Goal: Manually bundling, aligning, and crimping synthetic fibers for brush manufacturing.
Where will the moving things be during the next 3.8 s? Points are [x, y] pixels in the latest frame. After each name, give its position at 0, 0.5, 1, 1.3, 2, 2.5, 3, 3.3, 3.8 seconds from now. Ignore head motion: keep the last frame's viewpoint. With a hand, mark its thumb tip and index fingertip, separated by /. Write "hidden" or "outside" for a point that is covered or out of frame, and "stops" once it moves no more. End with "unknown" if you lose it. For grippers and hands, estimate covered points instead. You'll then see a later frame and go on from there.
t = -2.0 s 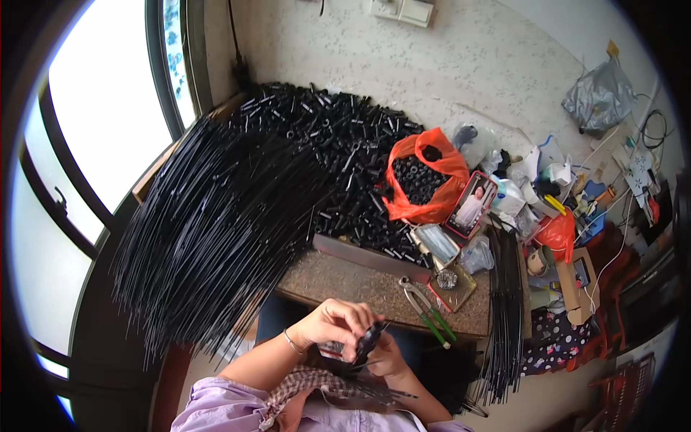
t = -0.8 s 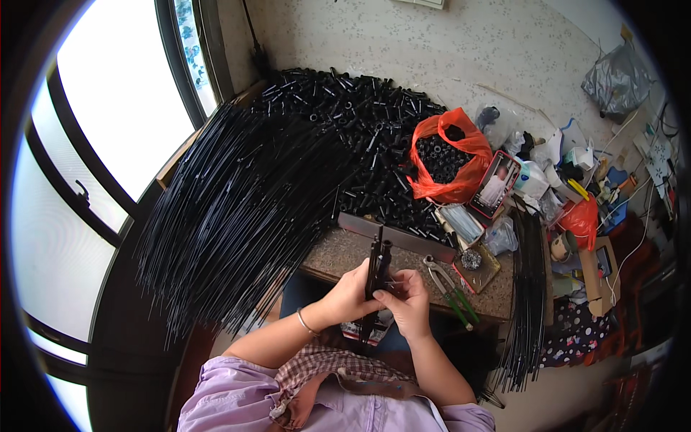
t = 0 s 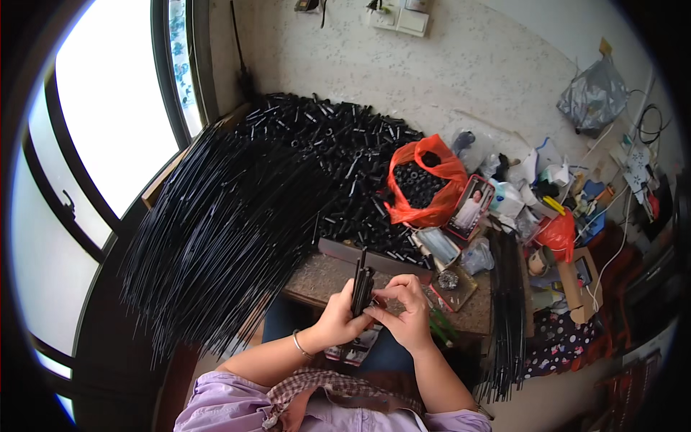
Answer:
bundle of thin black ribs: [362, 294] [337, 295] [298, 292] [293, 303] [288, 302] [289, 301] [296, 298] [300, 296] [282, 302]
green-handled pincers: [437, 319] [416, 309] [381, 357] [377, 341] [350, 368] [339, 372] [338, 361] stops
left hand: [378, 324]/[380, 300] [363, 324]/[360, 304] [340, 369]/[330, 268] [337, 371]/[325, 282] [314, 379]/[324, 311] [307, 381]/[327, 298] [328, 355]/[326, 305] [328, 345]/[324, 313] [326, 347]/[317, 311]
right hand: [375, 323]/[387, 303] [424, 350]/[433, 326] [399, 399]/[409, 393] [405, 393]/[414, 383] [361, 397]/[358, 383] [351, 415]/[340, 413] [342, 401]/[331, 379] [341, 394]/[333, 381] [338, 384]/[342, 377]

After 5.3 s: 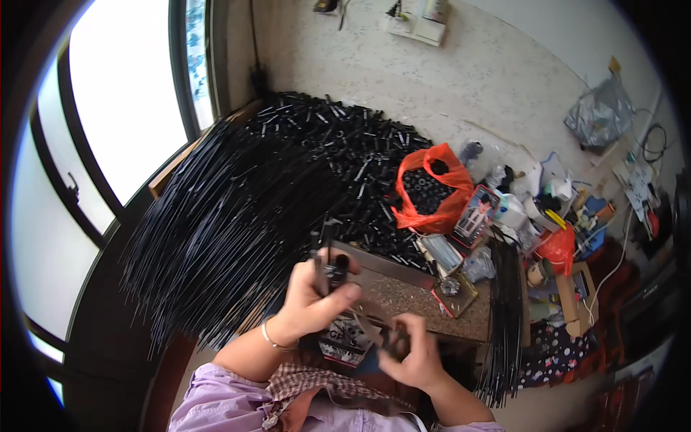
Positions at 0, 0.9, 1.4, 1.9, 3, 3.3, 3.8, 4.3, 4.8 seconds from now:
bundle of thin black ribs: [330, 275] [309, 299] [318, 295] [377, 267] [393, 261] [390, 264] [412, 271] [423, 290] [408, 329]
green-handled pincers: [375, 330] [356, 359] [360, 355] [390, 323] [452, 262] [456, 272] [482, 265] [482, 269] [488, 307]
left hand: [363, 302]/[361, 286] [347, 373]/[345, 310] [360, 347]/[344, 314] [412, 297]/[402, 277] [423, 293]/[416, 272] [422, 295]/[414, 275] [436, 299]/[430, 282] [447, 317]/[444, 276] [423, 364]/[434, 303]
right hand: [382, 378]/[387, 350] [362, 392]/[363, 372] [367, 382]/[355, 358] [387, 345]/[387, 347] [469, 285]/[472, 275] [472, 293]/[474, 282] [483, 279]/[490, 274] [455, 293]/[462, 288] [436, 314]/[453, 306]

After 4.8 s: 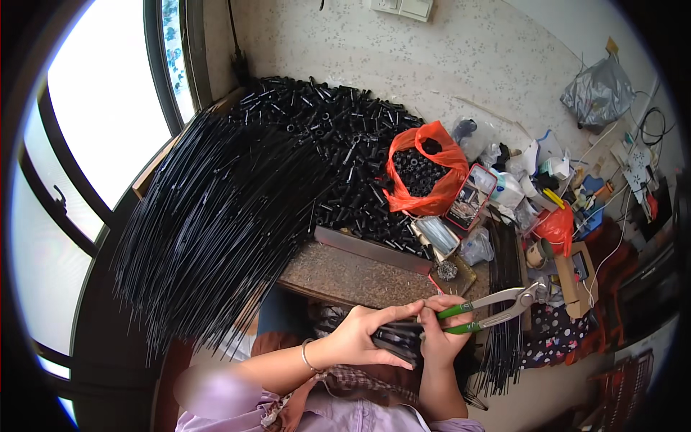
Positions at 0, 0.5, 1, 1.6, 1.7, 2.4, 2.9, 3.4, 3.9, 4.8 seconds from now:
bundle of thin black ribs: [397, 337] [370, 319] [382, 315] [369, 324] [318, 290] [306, 293] [284, 298] [291, 313] [291, 312] [438, 345]
green-handled pincers: [488, 310] [459, 309] [471, 322] [454, 289] [415, 315] [375, 340] [367, 348] [370, 348] [407, 307] [420, 281]
left hand: [415, 376]/[427, 308] [408, 354]/[399, 307] [415, 357]/[413, 304] [404, 370]/[418, 308] [367, 340]/[368, 275] [341, 324]/[328, 303] [339, 351]/[325, 315] [346, 353]/[326, 332] [334, 355]/[338, 337] [339, 331]/[357, 337]
right hand: [429, 319]/[449, 309] [393, 341]/[409, 329] [399, 346]/[415, 334] [397, 343]/[410, 333] [397, 365]/[391, 363] [378, 376]/[374, 363] [354, 372]/[355, 344] [352, 378]/[354, 351] [410, 342]/[428, 332] [572, 358]/[552, 337]

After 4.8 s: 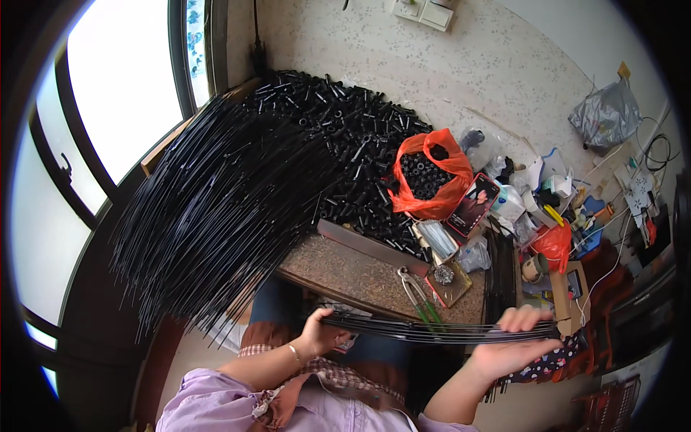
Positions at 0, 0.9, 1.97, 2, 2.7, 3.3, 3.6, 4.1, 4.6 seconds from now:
bundle of thin black ribs: [437, 332] [439, 256] [452, 263] [446, 263] [363, 312] [397, 284] [409, 274] [383, 304] [407, 304]
black plastic ring cap: hidden hidden [452, 210] [446, 216] [379, 278] [405, 268] [416, 264] [407, 280] [414, 294]
left hand: [338, 317]/[355, 325] [453, 269]/[433, 264] [452, 209]/[461, 207] [447, 215]/[458, 213] [376, 286]/[384, 278] [401, 281]/[406, 281] [405, 287]/[400, 279] [401, 300]/[398, 289] [413, 308]/[425, 313]
right hand: [569, 346]/[550, 324] [465, 262]/[465, 256] [494, 261]/[488, 258] [485, 264]/[479, 261] [401, 313]/[406, 303] [422, 287]/[418, 271] [427, 285]/[426, 266] [416, 300]/[420, 282] [417, 320]/[433, 278]

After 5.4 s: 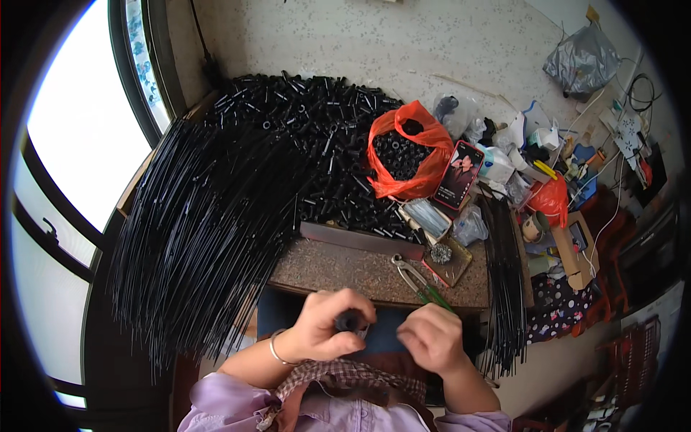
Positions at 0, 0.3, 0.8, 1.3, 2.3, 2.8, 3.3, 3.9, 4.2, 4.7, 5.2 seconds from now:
bundle of thin black ribs: [348, 328] [339, 353] [290, 337] [288, 345] [297, 333] [271, 343] [318, 316] [372, 271] [378, 271] [380, 317] [351, 358]
green-handled pincers: [421, 286] [408, 311] [374, 363] [345, 386] [362, 368] [350, 362] [365, 349] [439, 243] [433, 247] [462, 275] [459, 300]
black plastic ring cap: [348, 321] [341, 344] [294, 324] [294, 338] [297, 320] [271, 333] [318, 306] [371, 265] [378, 265] [381, 309] [353, 348]
left hand: [373, 348]/[373, 329] [376, 376]/[380, 362] [296, 311]/[330, 294] [298, 331]/[332, 315] [343, 384]/[343, 324] [329, 388]/[321, 341] [363, 329]/[355, 313] [416, 288]/[403, 258] [423, 289]/[413, 263] [427, 342]/[415, 287] [406, 385]/[388, 319]
right hand: [407, 342]/[416, 334] [427, 351]/[427, 329] [406, 400]/[420, 393] [384, 415]/[365, 422] [378, 417]/[365, 413] [350, 410]/[346, 387] [357, 390]/[352, 384] [463, 264]/[466, 256] [466, 269]/[465, 255] [417, 320]/[430, 303] [380, 372]/[401, 351]

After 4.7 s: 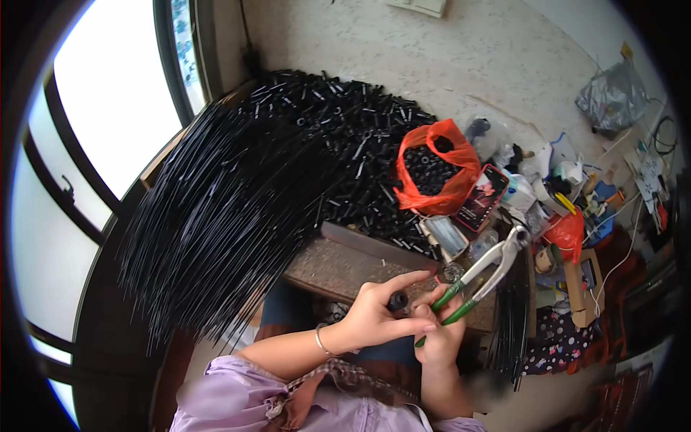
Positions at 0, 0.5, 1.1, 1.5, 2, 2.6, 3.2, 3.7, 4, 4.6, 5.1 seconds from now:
bundle of thin black ribs: [396, 308] [365, 342] [295, 312] [310, 320] [290, 311] [310, 308] [406, 304] [228, 331] [169, 294] [148, 252] hidden
green-handled pincers: [475, 283] [472, 300] [390, 346] [401, 342] [399, 336] [411, 289] [418, 308] stops
black plastic ring cap: [398, 300] [367, 333] [294, 303] [310, 311] [290, 302] [310, 300] [284, 196] hidden hidden hidden hidden
left hand: [436, 337]/[433, 284] [412, 376]/[405, 310] [339, 358]/[349, 292] [354, 337]/[351, 316] [338, 338]/[335, 301] [351, 315]/[365, 297] [315, 252]/[347, 170] [269, 314]/[272, 297] [159, 257]/[160, 258] [149, 228]/[148, 227] [172, 185]/[168, 187]
right hand: [430, 316]/[444, 301] [390, 359]/[413, 341] [367, 398]/[362, 384] [376, 399]/[366, 375] [355, 381]/[362, 354] [410, 330]/[424, 320] [422, 355]/[448, 311] [540, 382]/[553, 373] [523, 370]/[535, 367] [418, 358]/[428, 349] [406, 316]/[403, 306]

